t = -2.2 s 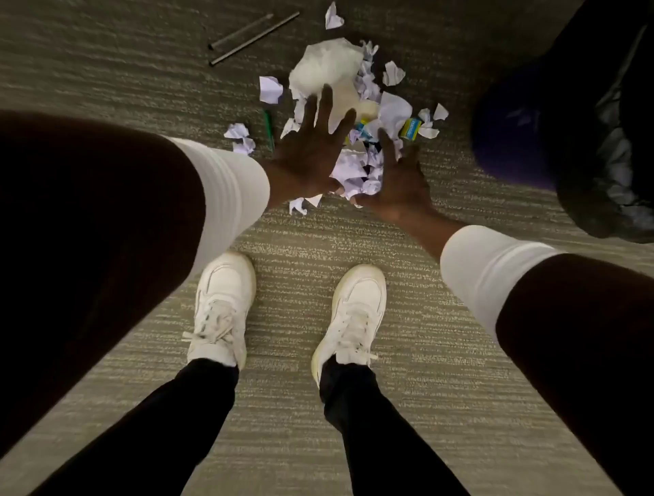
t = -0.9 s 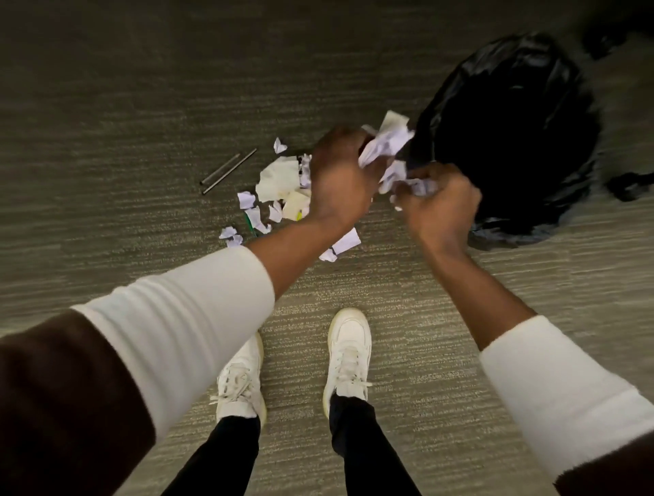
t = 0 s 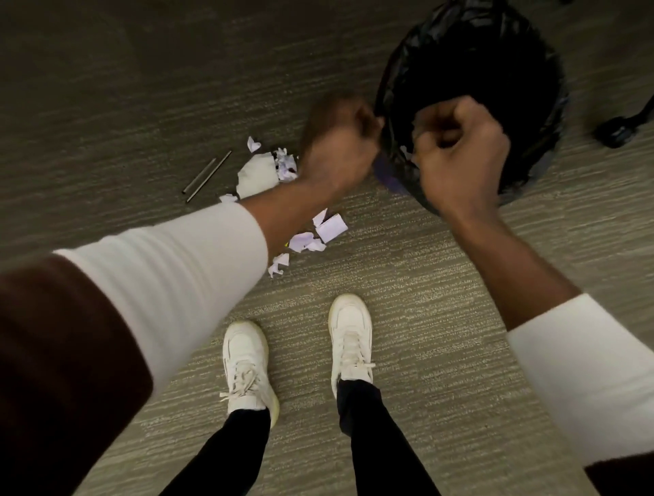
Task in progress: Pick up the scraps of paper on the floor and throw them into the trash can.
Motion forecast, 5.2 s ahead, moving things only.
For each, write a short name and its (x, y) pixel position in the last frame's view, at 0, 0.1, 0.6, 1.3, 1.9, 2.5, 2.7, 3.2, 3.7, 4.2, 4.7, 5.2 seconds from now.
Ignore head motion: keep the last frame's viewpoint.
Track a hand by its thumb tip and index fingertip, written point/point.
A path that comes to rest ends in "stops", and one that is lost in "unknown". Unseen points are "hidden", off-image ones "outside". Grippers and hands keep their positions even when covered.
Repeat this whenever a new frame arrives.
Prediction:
bunch of cream and white paper scraps: (260, 176) (260, 176) (260, 176) (292, 199) (295, 177) (417, 103) (448, 97) (421, 140) stops
bunch of white scraps with a tan card: hidden hidden hidden hidden hidden (288, 177) (288, 177) (288, 177) (288, 177) (288, 177) (285, 193) (301, 226)
left hand: (375, 119)/(366, 133) (323, 149)/(318, 157) (290, 217)/(263, 182) (281, 211)/(280, 199) (279, 199)/(277, 183) (408, 104)/(390, 85) (462, 109)/(425, 75) (371, 187)/(354, 152) (271, 246)/(263, 235) (277, 261)/(267, 255) (291, 259)/(298, 228) (287, 247)/(304, 232)
right hand: (426, 133)/(422, 121) (374, 161)/(370, 152) (317, 221)/(332, 178) (308, 210)/(302, 195) (328, 198)/(330, 198) (454, 120)/(460, 124) (488, 101)/(492, 105) (458, 148)/(465, 131) (333, 208)/(334, 187) (307, 235)/(307, 206) (292, 214)/(264, 170) (302, 207)/(295, 206)

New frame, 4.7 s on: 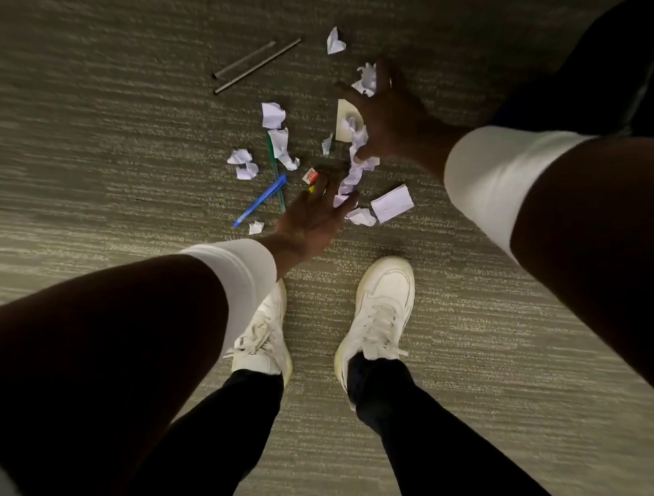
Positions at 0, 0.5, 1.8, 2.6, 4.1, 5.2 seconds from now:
bunch of white scraps with a tan card: (354, 133) (355, 185) outside (647, 119) hidden hidden
bunch of small white paper scraps: (380, 209) (380, 209) (380, 209) (380, 209) (342, 224) outside
left hand: (329, 224)/(353, 188) (330, 207)/(358, 195) outside (328, 223)/(323, 215) (310, 202)/(311, 202) outside
right hand: (354, 167)/(340, 86) (371, 161)/(360, 155) outside (408, 222)/(422, 199) (355, 231)/(349, 222) outside

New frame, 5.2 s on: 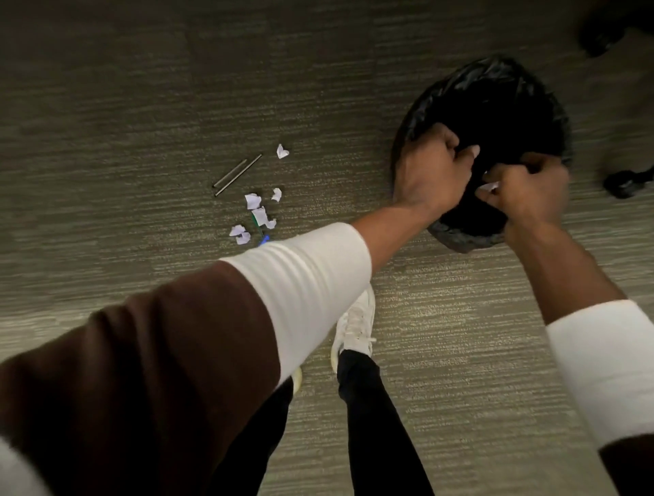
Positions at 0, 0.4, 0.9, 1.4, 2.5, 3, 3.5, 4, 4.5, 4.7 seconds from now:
bunch of crumpled white paper pieces: (253, 216) (253, 216) (253, 216) (253, 219) (315, 232) (412, 191) hidden hidden hidden hidden
left hand: (470, 148)/(453, 148) (339, 239)/(337, 248) (258, 249)/(250, 245) (247, 250)/(233, 220) (253, 252)/(256, 249) (370, 189)/(362, 184) (444, 178)/(442, 161) (311, 252)/(309, 250) (284, 273)/(249, 274) (286, 269)/(252, 267)
right hand: (489, 172)/(509, 159) (405, 186)/(405, 170) (285, 229)/(281, 201) (262, 229)/(245, 198) (308, 228)/(314, 232) (407, 178)/(415, 185) (480, 178)/(486, 159) (328, 240)/(324, 223) (311, 285)/(315, 253) (314, 275)/(313, 249)

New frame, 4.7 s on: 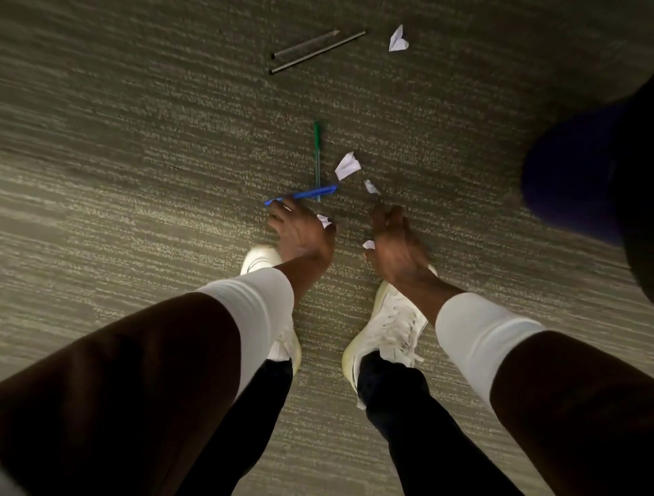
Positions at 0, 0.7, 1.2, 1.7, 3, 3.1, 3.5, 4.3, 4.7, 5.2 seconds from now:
few tiny white paper scraps: (323, 222) (328, 230) (529, 173) outside hidden hidden hidden hidden hidden hidden
small white paper scrap: (369, 244) (382, 253) (599, 224) outside hidden hidden hidden hidden hidden hidden
folded white paper scrap: (347, 166) (347, 166) (347, 166) (347, 166) (351, 162) (356, 167) (379, 210) (611, 248) outside hidden
left hand: (334, 223)/(287, 202) (329, 236)/(330, 227) (549, 194)/(512, 180) outside (306, 263)/(316, 233) (306, 262)/(320, 237) (338, 254)/(335, 246) (599, 217)/(565, 211) outside (584, 181)/(561, 197)
right hand: (370, 245)/(383, 208) (383, 255)/(379, 250) (583, 217)/(612, 219) outside (353, 182)/(342, 160) (361, 188)/(350, 166) (389, 218)/(381, 203) (613, 255)/(639, 257) outside outside

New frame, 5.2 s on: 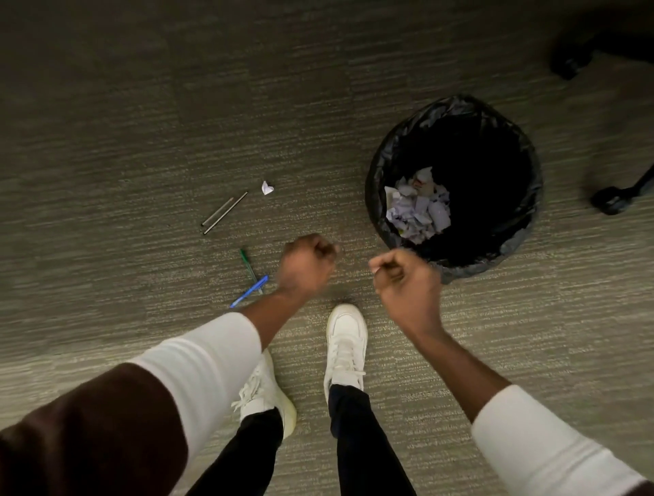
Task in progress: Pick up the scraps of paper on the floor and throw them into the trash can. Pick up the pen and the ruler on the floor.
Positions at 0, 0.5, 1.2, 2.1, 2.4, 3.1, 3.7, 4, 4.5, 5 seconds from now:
blue pen: (249, 291) (249, 291) (249, 291) (249, 291) (249, 291) (249, 291) (249, 290) (244, 288) (263, 280) (289, 281)
green-capped pen: (251, 270) (251, 270) (251, 270) (251, 270) (251, 270) (251, 270) (251, 270) (248, 265) (255, 266) (282, 266)
pair of dark pencils: (222, 213) (222, 213) (222, 213) (222, 213) (222, 213) (222, 213) (222, 213) (226, 210) (229, 210) (232, 224)
heart-shaped white paper scrap: (267, 188) (267, 188) (265, 194) (355, 212) (409, 198) hidden hidden hidden hidden hidden
tiny grey-white paper scrap: (275, 278) (275, 278) (298, 268) (338, 249) (407, 238) hidden hidden hidden hidden hidden
left hand: (335, 250)/(331, 260) (278, 246)/(268, 239) (261, 207)/(269, 197) (342, 214)/(347, 211) (407, 201)/(402, 194) (272, 262)/(264, 276) (217, 234)/(199, 221) (225, 224)/(212, 205) (216, 222)/(215, 213) (219, 232)/(219, 228)
right hand: (381, 270)/(375, 265) (321, 296)/(325, 279) (320, 276)/(313, 277) (375, 243)/(373, 235) (434, 226)/(439, 216) (301, 290)/(299, 291) (243, 283)/(272, 284) (242, 274)/(257, 267) (255, 269)/(261, 271) (280, 271)/(289, 274)

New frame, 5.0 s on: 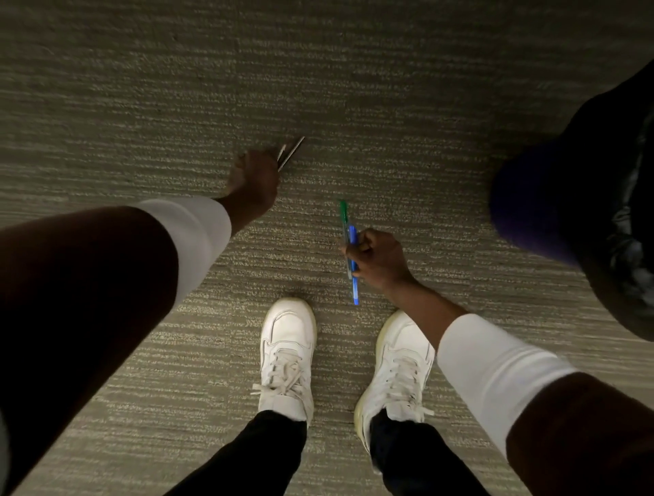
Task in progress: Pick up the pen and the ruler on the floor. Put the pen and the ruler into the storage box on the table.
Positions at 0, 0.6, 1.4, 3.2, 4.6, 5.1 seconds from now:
blue pen: (354, 265) (359, 282) (422, 354) hidden hidden hidden
green-capped pen: (346, 239) (349, 255) (417, 308) hidden hidden hidden
pair of dark pencils: (283, 161) (280, 173) (337, 268) hidden hidden hidden
left hand: (263, 168)/(263, 162) (266, 190)/(262, 180) (335, 296)/(327, 298) unknown
right hand: (342, 247)/(353, 254) (348, 263)/(355, 267) (405, 326)/(419, 318) unknown

